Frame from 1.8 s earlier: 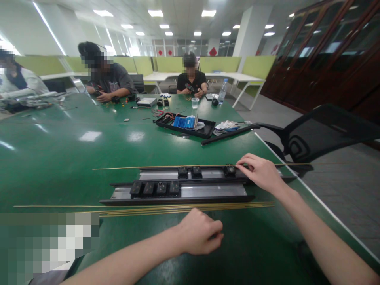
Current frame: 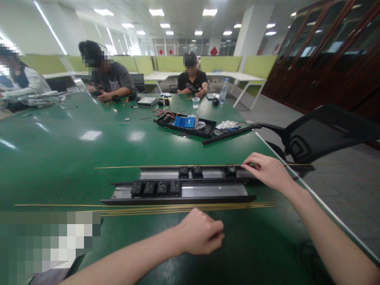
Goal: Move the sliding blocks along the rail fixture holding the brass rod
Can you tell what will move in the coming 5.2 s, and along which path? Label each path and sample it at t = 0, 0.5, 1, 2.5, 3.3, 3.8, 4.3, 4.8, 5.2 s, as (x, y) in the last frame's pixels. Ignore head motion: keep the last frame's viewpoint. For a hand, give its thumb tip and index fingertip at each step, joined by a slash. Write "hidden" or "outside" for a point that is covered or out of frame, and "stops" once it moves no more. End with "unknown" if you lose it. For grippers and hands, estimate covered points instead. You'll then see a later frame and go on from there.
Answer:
right hand: (243, 165)/(245, 167) (246, 165)/(247, 166) (251, 165)/(254, 166) (249, 164)/(252, 166) (254, 165)/(258, 166) (259, 164)/(265, 165) (262, 165)/(267, 166) (266, 166)/(272, 165) (269, 166)/(275, 165)

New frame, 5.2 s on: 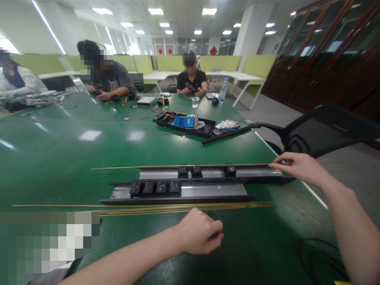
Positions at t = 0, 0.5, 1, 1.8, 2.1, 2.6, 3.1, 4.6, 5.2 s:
right hand: (268, 165)/(275, 165) (272, 164)/(279, 165) (277, 164)/(283, 165) (284, 164)/(290, 165) (285, 164)/(291, 165) (285, 164)/(290, 165) (289, 164)/(296, 166) (299, 163)/(307, 164) unknown

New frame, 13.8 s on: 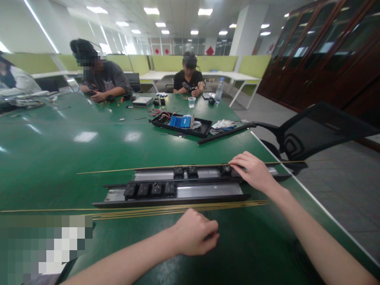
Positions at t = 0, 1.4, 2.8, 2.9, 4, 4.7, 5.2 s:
right hand: (233, 165)/(229, 166) (237, 165)/(234, 167) (244, 165)/(244, 165) (245, 165)/(245, 166) (256, 164)/(255, 164) (258, 164)/(258, 164) (261, 163)/(263, 164)

